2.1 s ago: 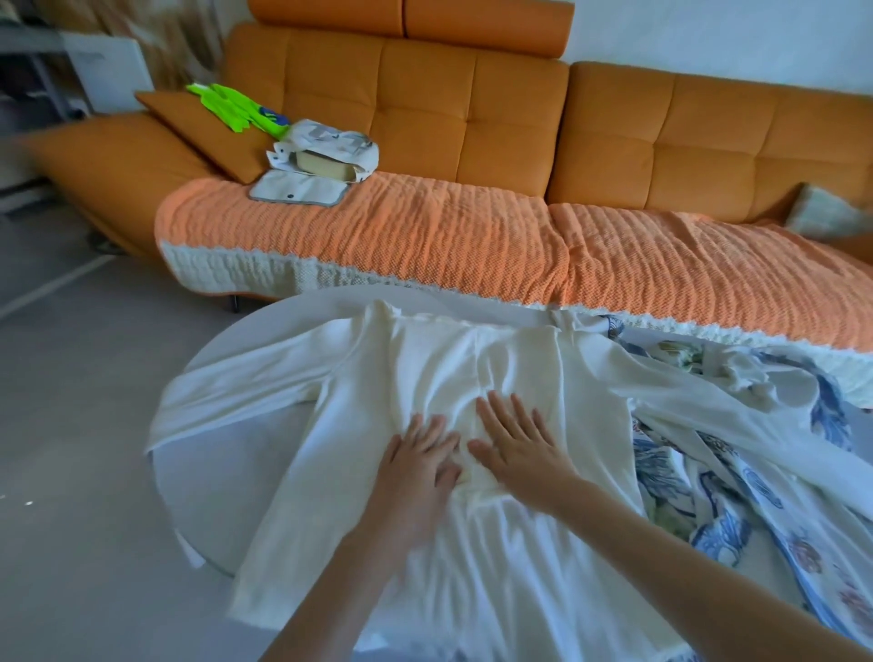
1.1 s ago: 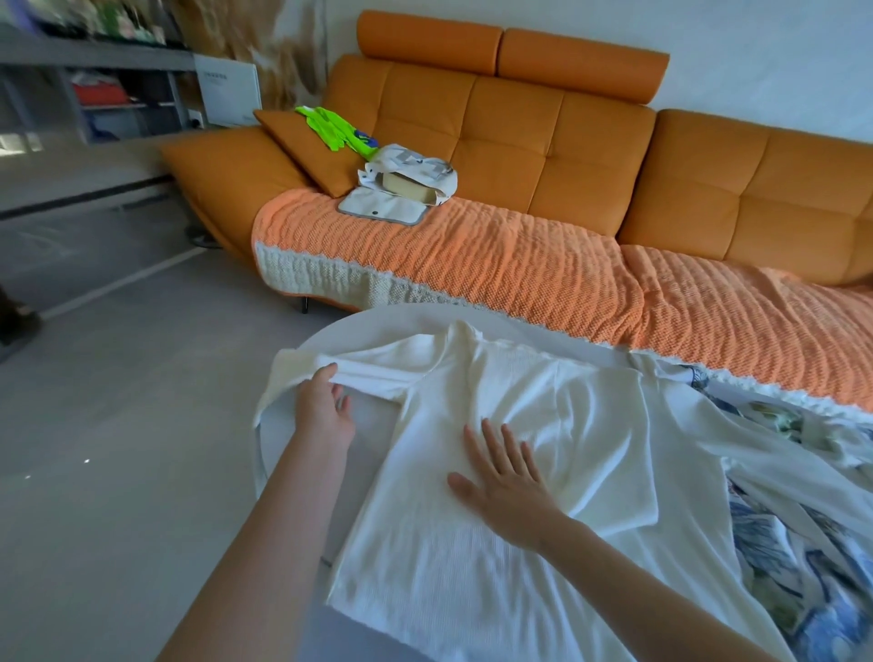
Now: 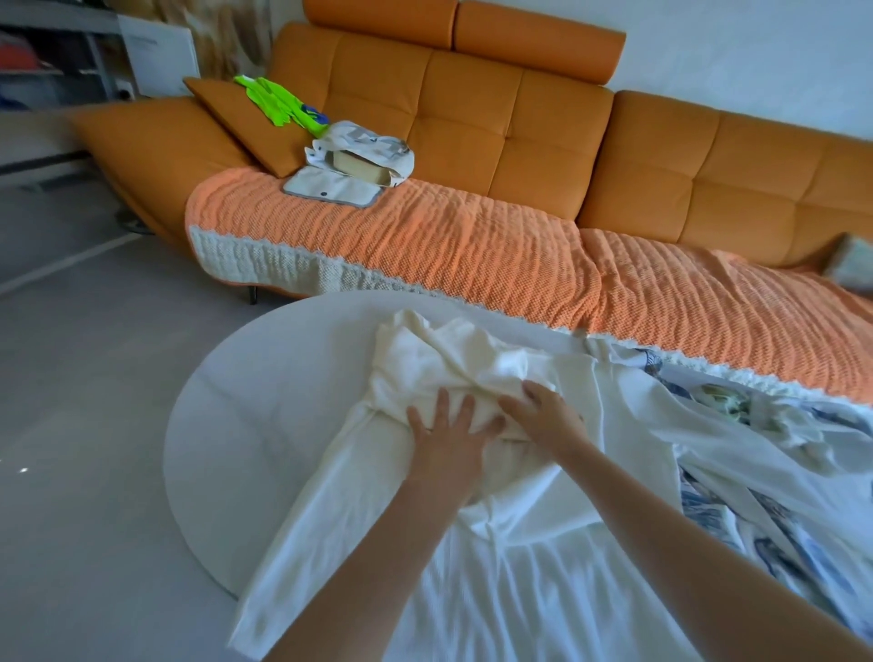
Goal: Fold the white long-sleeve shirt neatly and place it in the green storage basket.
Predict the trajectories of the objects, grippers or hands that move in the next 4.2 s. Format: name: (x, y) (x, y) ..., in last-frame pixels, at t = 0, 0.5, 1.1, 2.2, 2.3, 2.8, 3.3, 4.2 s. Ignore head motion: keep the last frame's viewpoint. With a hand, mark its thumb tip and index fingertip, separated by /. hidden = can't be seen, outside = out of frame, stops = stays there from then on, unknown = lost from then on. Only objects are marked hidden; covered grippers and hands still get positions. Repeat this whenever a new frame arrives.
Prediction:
left hand: (477, 450)/(503, 412) (466, 446)/(503, 419) (515, 461)/(492, 418) (406, 343)/(393, 319) (416, 368)/(411, 338) (366, 360)/(354, 330) (415, 392)/(406, 357) (362, 401)/(378, 382)
right hand: (502, 396)/(517, 390) (525, 351)/(517, 349) (586, 415)/(593, 400) (657, 412)/(674, 385) (641, 404)/(672, 356) (606, 411)/(612, 384) (549, 390)/(551, 368) (474, 362)/(485, 326)

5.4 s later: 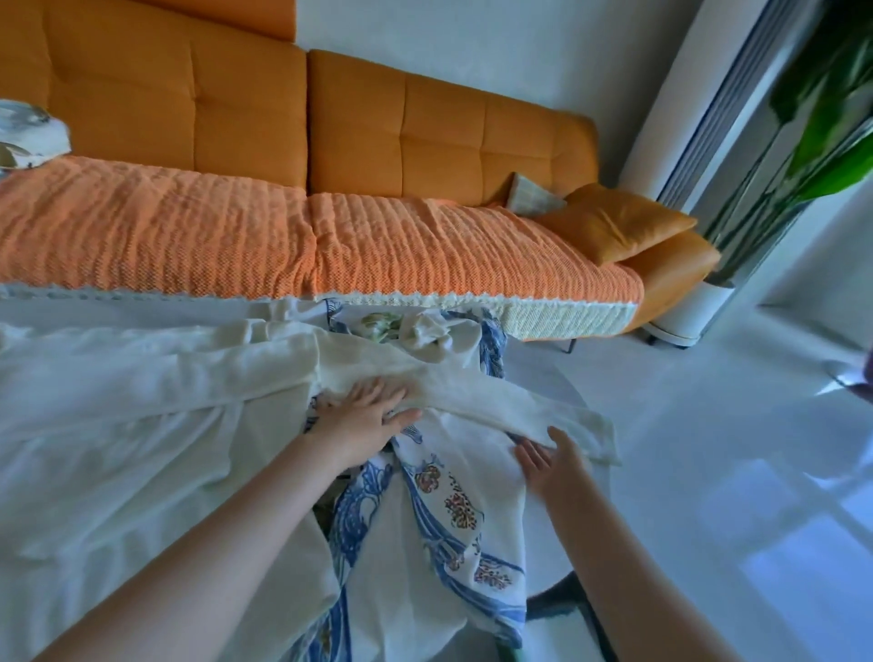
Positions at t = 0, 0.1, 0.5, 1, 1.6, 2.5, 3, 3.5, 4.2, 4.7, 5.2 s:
white long-sleeve hooded shirt: (157, 464) (165, 463) (147, 468) (118, 512) (127, 503) (131, 504) (134, 503) (127, 502) (100, 512) (116, 501) (114, 512)
left hand: (422, 412)/(407, 381) (413, 422)/(404, 385) (392, 356)/(390, 348) (185, 364)/(188, 386) (4, 373)/outside outside outside outside (291, 387)/(292, 368) (312, 415)/(315, 414) (13, 420)/outside
right hand: (536, 426)/(522, 437) (546, 417)/(534, 425) (515, 360)/(506, 352) (199, 409)/(195, 375) (249, 366)/(251, 343) (283, 345)/(290, 347) (273, 320)/(293, 321) (215, 389)/(216, 348) (318, 335)/(328, 351) (335, 330)/(335, 339) (66, 389)/(79, 344)

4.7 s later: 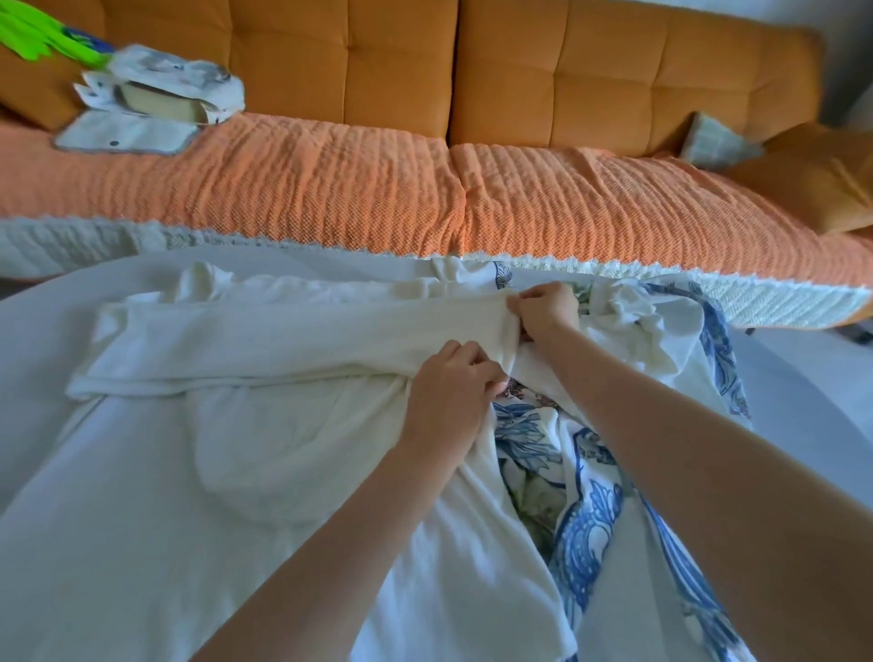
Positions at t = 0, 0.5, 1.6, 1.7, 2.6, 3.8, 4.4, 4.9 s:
white long-sleeve hooded shirt: (300, 457) (303, 472) (283, 464) (311, 456) (361, 447) (357, 458) (376, 478) (319, 510)
left hand: (493, 397)/(499, 397) (221, 366)/(205, 335) (208, 265)/(218, 238) (278, 263)/(283, 245) (314, 372)/(303, 323) (298, 371)/(279, 327) (319, 381)/(337, 342) (143, 540)/(139, 523)
right hand: (512, 298)/(510, 308) (268, 342)/(276, 295) (162, 318)/(196, 301) (241, 318)/(274, 285) (283, 294)/(284, 263) (322, 288)/(318, 266) (440, 387)/(442, 345) (269, 495)/(275, 424)

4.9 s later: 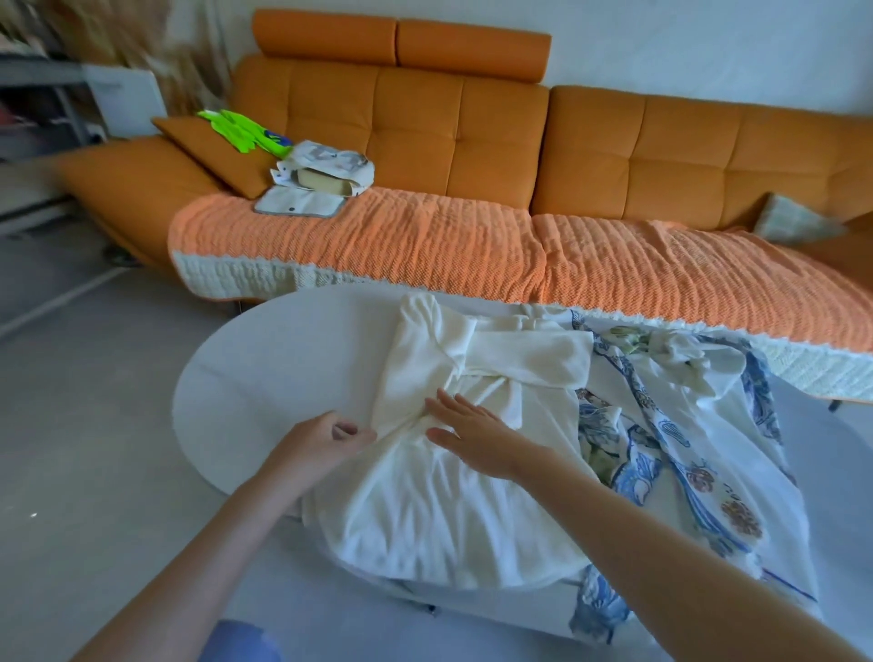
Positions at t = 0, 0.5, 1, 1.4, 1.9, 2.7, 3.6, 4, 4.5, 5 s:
white long-sleeve hooded shirt: (457, 444) (471, 448) (474, 446) (478, 448) (477, 441) (480, 441) (479, 449) (466, 447) (471, 447) (457, 443)
left hand: (377, 431)/(358, 433) (383, 477)/(391, 474) (403, 602)/(426, 534) (431, 552)/(423, 552) (442, 563)/(433, 527) (449, 559)/(457, 527) (487, 460)/(500, 460) (616, 483)/(581, 469) (643, 492)/(572, 508) (521, 476)/(527, 485)
right hand: (427, 430)/(427, 393) (391, 404)/(413, 420) (444, 479)/(458, 424) (413, 465)/(414, 420) (430, 441)/(436, 405) (423, 429)/(454, 457) (541, 387)/(542, 376) (564, 364)/(586, 373) (563, 348)/(583, 362) (529, 315)/(543, 302)

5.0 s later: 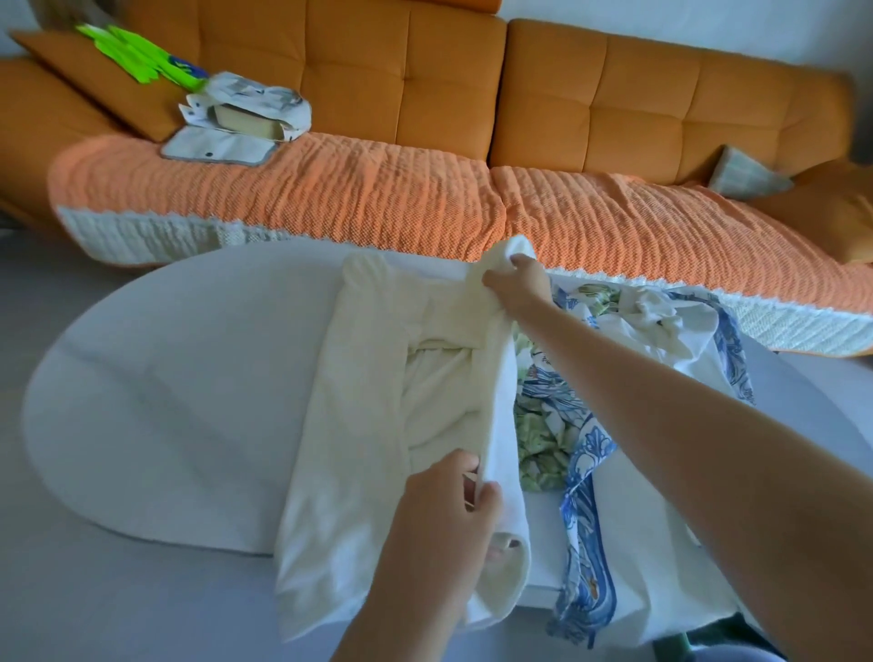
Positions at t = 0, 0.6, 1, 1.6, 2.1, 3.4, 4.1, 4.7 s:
white long-sleeve hooded shirt: (409, 430) (394, 427) (397, 419) (406, 413) (403, 394) (404, 425) (392, 436) (389, 440)
left hand: (486, 470)/(493, 482) (438, 528)/(434, 462) (451, 449)/(459, 433) (454, 394)/(463, 383) (450, 405)/(445, 411) (435, 420)/(421, 430) (414, 482)/(397, 495) (411, 501)/(375, 535)
right hand: (490, 274)/(506, 258) (423, 286)/(418, 281) (428, 299)/(413, 294) (477, 291)/(482, 265) (453, 248)/(473, 276) (450, 456)/(461, 420) (451, 635)/(445, 494) (482, 604)/(466, 578)

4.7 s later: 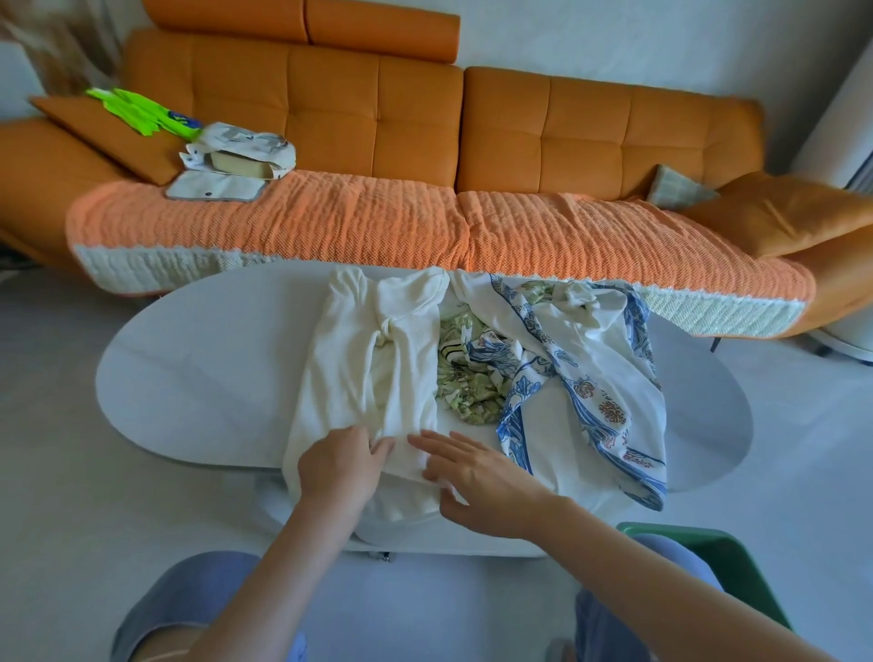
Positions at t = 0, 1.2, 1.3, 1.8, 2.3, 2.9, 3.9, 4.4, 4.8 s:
white long-sleeve hooded shirt: (372, 385) (373, 392) (374, 387) (383, 374) (378, 382) (384, 380) (384, 379) (380, 366) (380, 326)
left hand: (389, 425)/(365, 452) (302, 478)/(344, 444) (314, 469)/(350, 435) (319, 351)/(326, 362) (337, 401)/(322, 409) (319, 389)/(310, 405) (338, 469)/(350, 401) (321, 413)/(338, 388) (308, 272)/(313, 305)
right hand: (441, 487)/(430, 477) (441, 461)/(396, 444) (425, 469)/(408, 446) (438, 347)/(439, 378) (429, 420)/(440, 418) (451, 405)/(461, 397) (450, 461)/(429, 391) (455, 402)/(444, 386) (449, 277)/(439, 285)

